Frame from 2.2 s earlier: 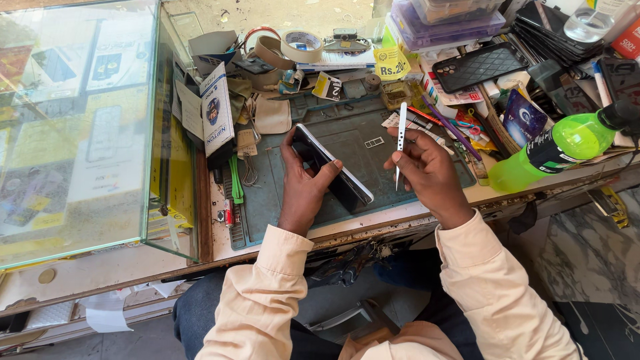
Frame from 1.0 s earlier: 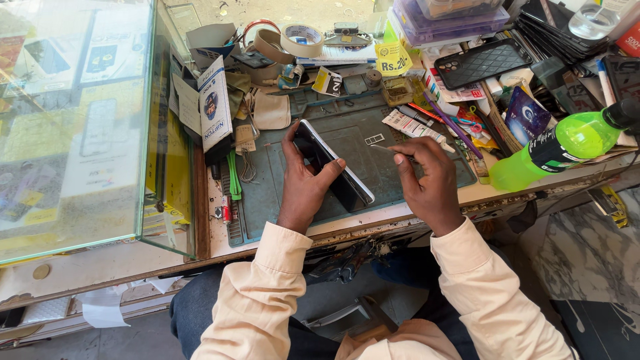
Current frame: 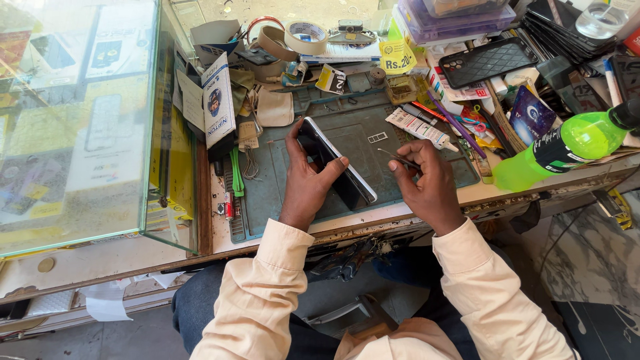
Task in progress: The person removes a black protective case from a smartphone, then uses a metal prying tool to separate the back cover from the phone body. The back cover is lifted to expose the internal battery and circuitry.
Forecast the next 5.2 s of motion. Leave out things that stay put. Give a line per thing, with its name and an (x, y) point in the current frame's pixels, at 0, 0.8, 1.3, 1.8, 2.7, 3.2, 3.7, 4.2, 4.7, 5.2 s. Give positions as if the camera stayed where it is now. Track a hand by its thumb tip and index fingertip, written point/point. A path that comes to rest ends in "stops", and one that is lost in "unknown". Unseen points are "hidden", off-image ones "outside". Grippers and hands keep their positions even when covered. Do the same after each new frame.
metal tweezers: (403, 161) (402, 162) (403, 162) (417, 152) (429, 190) (431, 205) (432, 209) (441, 216) (456, 180) (460, 160)
left hand: (343, 160)/(304, 121) (343, 161)/(305, 120) (344, 160)/(305, 121) (349, 153)/(304, 122) (356, 152)/(306, 126) (356, 152)/(306, 125) (356, 152)/(307, 125) (355, 152)/(305, 126) (354, 153)/(307, 126) (350, 154)/(307, 124)
right hand: (392, 161)/(402, 155) (392, 162)/(400, 163) (392, 162)/(398, 162) (416, 154)/(411, 150) (429, 189)/(433, 175) (430, 206)/(436, 204) (433, 212)/(435, 206) (439, 216)/(438, 205) (455, 178)/(453, 164) (475, 152)/(455, 153)

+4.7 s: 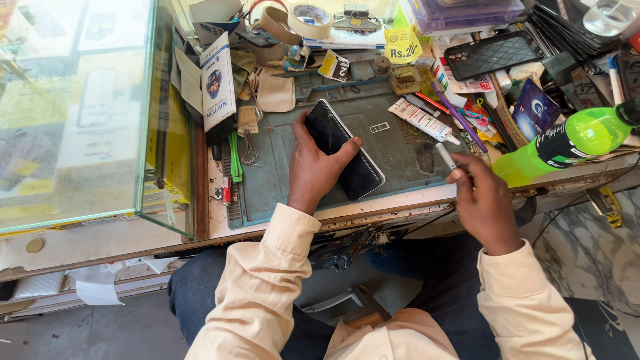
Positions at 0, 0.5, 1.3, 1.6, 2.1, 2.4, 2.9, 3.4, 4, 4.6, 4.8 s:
metal tweezers: (456, 172) (462, 151) (417, 137) (389, 127) (381, 126) (378, 131) (373, 137) (365, 142) (379, 141) (392, 119) (392, 114)
left hand: (357, 141)/(308, 113) (352, 142)/(309, 111) (352, 145)/(313, 102) (353, 145)/(313, 102) (357, 145)/(312, 103) (357, 144)/(312, 103) (359, 146)/(310, 103) (364, 145)/(311, 104) (365, 148)/(315, 100) stops
right hand: (455, 169)/(454, 156) (477, 144)/(457, 145) (390, 131)/(383, 123) (361, 124)/(359, 114) (350, 123)/(350, 113) (349, 128)/(348, 115) (349, 132)/(348, 118) (348, 128)/(347, 116) (354, 131)/(352, 118) (355, 118)/(358, 109) (354, 115)/(355, 108)

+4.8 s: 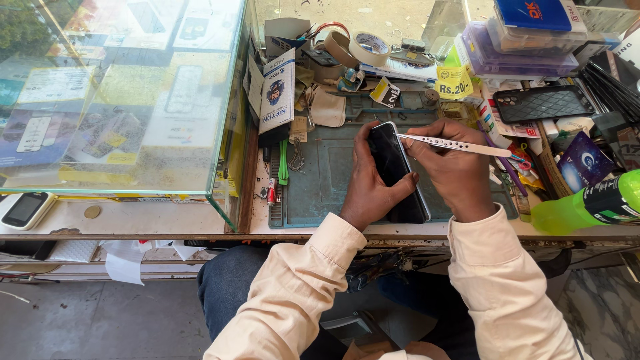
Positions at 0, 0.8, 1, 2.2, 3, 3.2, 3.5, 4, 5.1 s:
black smartphone: (398, 172) (400, 168) (401, 171) (395, 172) (382, 170) stops
metal tweezers: (453, 145) (432, 172) (455, 158) (480, 127) (393, 115) stops
left hand: (415, 176)/(374, 121) (425, 178)/(376, 120) (420, 183)/(378, 120) (407, 176)/(375, 120) (394, 167)/(356, 121) (392, 166)/(354, 120) (395, 168)/(357, 121) stops
right hand: (408, 141)/(410, 135) (411, 145)/(413, 140) (413, 141)/(419, 136) (449, 132)/(436, 133) (425, 126)/(429, 102) (491, 169)/(493, 166) (512, 197)/(513, 194) (516, 189)/(523, 173) (517, 240)/(515, 228)

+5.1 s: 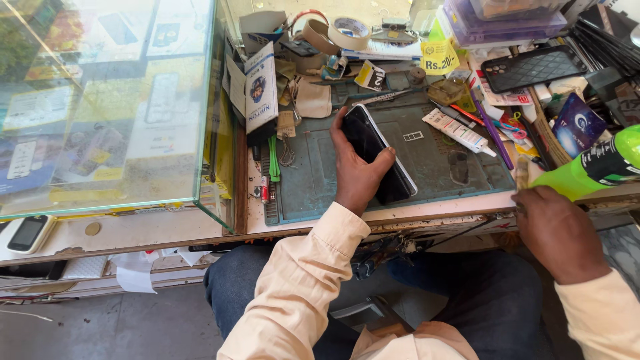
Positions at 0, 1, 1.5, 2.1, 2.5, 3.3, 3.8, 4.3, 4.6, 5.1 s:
black smartphone: (378, 154) (376, 155) (379, 143) (378, 144) (380, 136) (388, 139) (390, 145) (387, 141) (388, 138) (393, 144)
pry blade with taped handle: (522, 175) (496, 171) (429, 101) (417, 121) (411, 132) (420, 136) (456, 116) (426, 140) (416, 146) (455, 117)
left hand: (390, 150)/(347, 106) (388, 152)/(330, 108) (395, 145)/(330, 94) (402, 144)/(336, 97) (415, 146)/(342, 99) (421, 151)/(351, 97) (413, 157)/(354, 95) (420, 149)/(348, 99) (419, 140)/(348, 97) (416, 159)/(357, 97)
right hand: (521, 210)/(518, 198) (480, 174)/(489, 166) (415, 103)/(415, 81) (395, 115)/(398, 93) (396, 117)/(398, 101) (405, 121)/(407, 103) (419, 110)/(423, 98) (408, 122)/(417, 111) (402, 124)/(412, 113) (419, 114)/(422, 103)

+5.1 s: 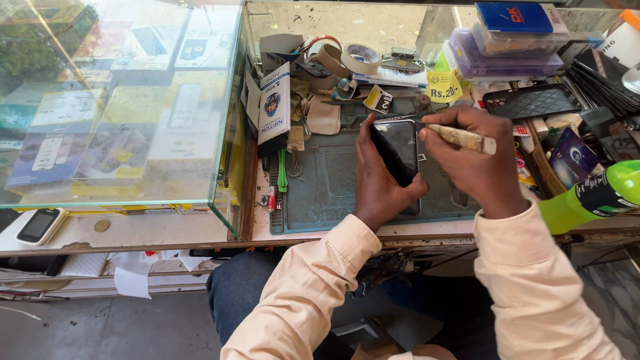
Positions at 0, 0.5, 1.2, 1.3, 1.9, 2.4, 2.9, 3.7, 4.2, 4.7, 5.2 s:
black smartphone: (397, 160) (397, 167) (391, 157) (389, 157) (392, 164) (393, 166) (380, 166) (389, 170) (382, 183) (382, 190) (380, 189)
white phone back cover: hidden hidden hidden hidden hidden hidden (386, 163) (393, 164) (383, 179) stops
pry blade with taped handle: (458, 138) (466, 136) (422, 169) (418, 167) (460, 119) (463, 148) (461, 192) (444, 193) (430, 198) stops
left hand: (419, 176)/(366, 114) (415, 180)/(369, 113) (426, 166)/(358, 117) (425, 164)/(360, 117) (413, 175)/(362, 114) (409, 171)/(357, 112) (383, 160)/(352, 124) (372, 150)/(368, 130) (368, 159)/(350, 149) (361, 152)/(350, 158) (353, 165)/(345, 140)
right hand: (423, 134)/(427, 124) (426, 135)/(427, 126) (410, 148)/(419, 138) (407, 148)/(415, 137) (419, 128)/(421, 122) (424, 145)/(428, 134) (451, 177)/(432, 167) (408, 207)/(423, 166) (402, 217)/(409, 173) (398, 215)/(408, 171) (398, 218)/(414, 166)

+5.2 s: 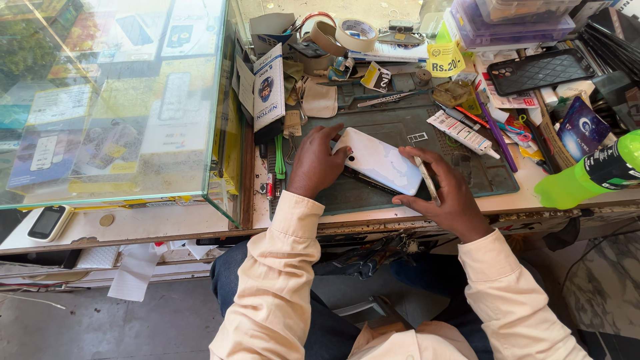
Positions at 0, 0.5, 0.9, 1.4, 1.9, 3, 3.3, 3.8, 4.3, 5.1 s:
black smartphone: (376, 174) (373, 171) (379, 166) stops
white phone back cover: (378, 161) (370, 163) (358, 184) (359, 194) (355, 188) stops
pry blade with taped handle: (427, 180) (418, 181) (411, 223) (424, 228) (431, 189) (443, 194) (479, 165) (463, 160) (460, 161) (457, 160)
white glue tube: (461, 133) (461, 133) (461, 133) (461, 133) (461, 133) (461, 133) (461, 133) (461, 133) (461, 133) (472, 124)
left hand: (348, 149)/(340, 124) (339, 160)/(336, 121) (340, 194)/(329, 148) (328, 206)/(324, 162) (324, 196)/(325, 153) (334, 175)/(332, 142) (341, 170)/(335, 139) stops
right hand: (395, 202)/(409, 148) (392, 203)/(396, 157) (399, 224)/(390, 212) (396, 237)/(399, 201) (405, 191)/(415, 160) (422, 185)/(424, 163) (460, 175)/(468, 172) (462, 169)/(472, 151) (467, 171)/(472, 163) (482, 146)/(494, 128)

